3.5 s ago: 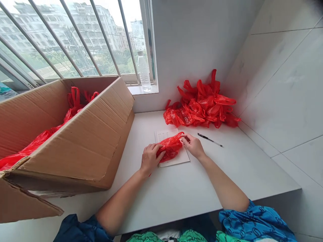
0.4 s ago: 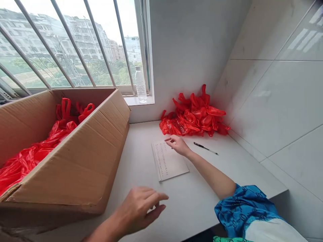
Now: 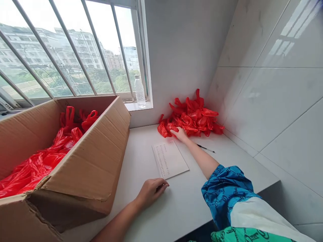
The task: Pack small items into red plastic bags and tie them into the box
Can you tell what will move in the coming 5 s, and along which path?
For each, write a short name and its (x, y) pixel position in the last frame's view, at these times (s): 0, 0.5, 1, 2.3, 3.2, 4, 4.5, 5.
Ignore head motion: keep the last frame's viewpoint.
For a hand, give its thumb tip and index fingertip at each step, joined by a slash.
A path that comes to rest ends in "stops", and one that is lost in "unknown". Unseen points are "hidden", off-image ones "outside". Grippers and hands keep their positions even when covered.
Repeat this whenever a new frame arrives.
tied red plastic bag: (173, 128) (166, 152) (172, 163) (171, 159) stops
left hand: (166, 185)/(168, 189) (159, 174)/(161, 178) (166, 166)/(164, 160) (165, 162)/(164, 152) (168, 168)/(164, 154) (168, 168)/(164, 154) unknown
right hand: (171, 131)/(174, 129) (180, 145)/(175, 141) (184, 159)/(181, 149) (176, 154)/(175, 148) (167, 162)/(167, 150) unknown

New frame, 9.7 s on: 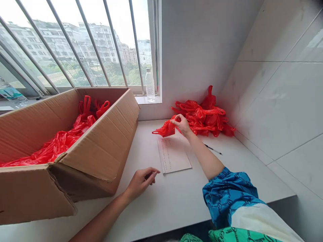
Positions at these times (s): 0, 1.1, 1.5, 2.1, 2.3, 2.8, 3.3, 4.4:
left hand: (156, 174)/(159, 175) (162, 150)/(164, 141) (172, 155)/(172, 147) (175, 161)/(173, 145) (175, 161)/(173, 145) (175, 161)/(172, 146) (175, 161)/(172, 146) (177, 153)/(174, 148)

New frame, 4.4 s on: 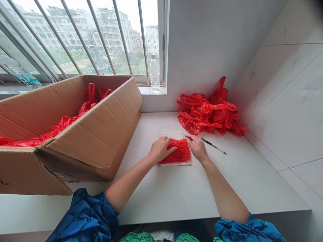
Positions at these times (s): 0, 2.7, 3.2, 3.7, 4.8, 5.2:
tied red plastic bag: (190, 124) (190, 124) (187, 121) hidden (166, 151) (170, 148)
right hand: (187, 138)/(184, 136) (172, 147)/(169, 148) (186, 126)/(189, 123) unknown

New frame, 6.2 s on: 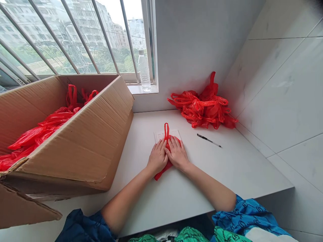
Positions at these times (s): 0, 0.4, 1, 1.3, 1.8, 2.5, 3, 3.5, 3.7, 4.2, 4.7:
tied red plastic bag: (168, 151) (168, 151) (168, 151) (168, 151) (168, 152) (169, 152) (167, 150) (171, 152) (173, 150) (171, 146) (176, 148)

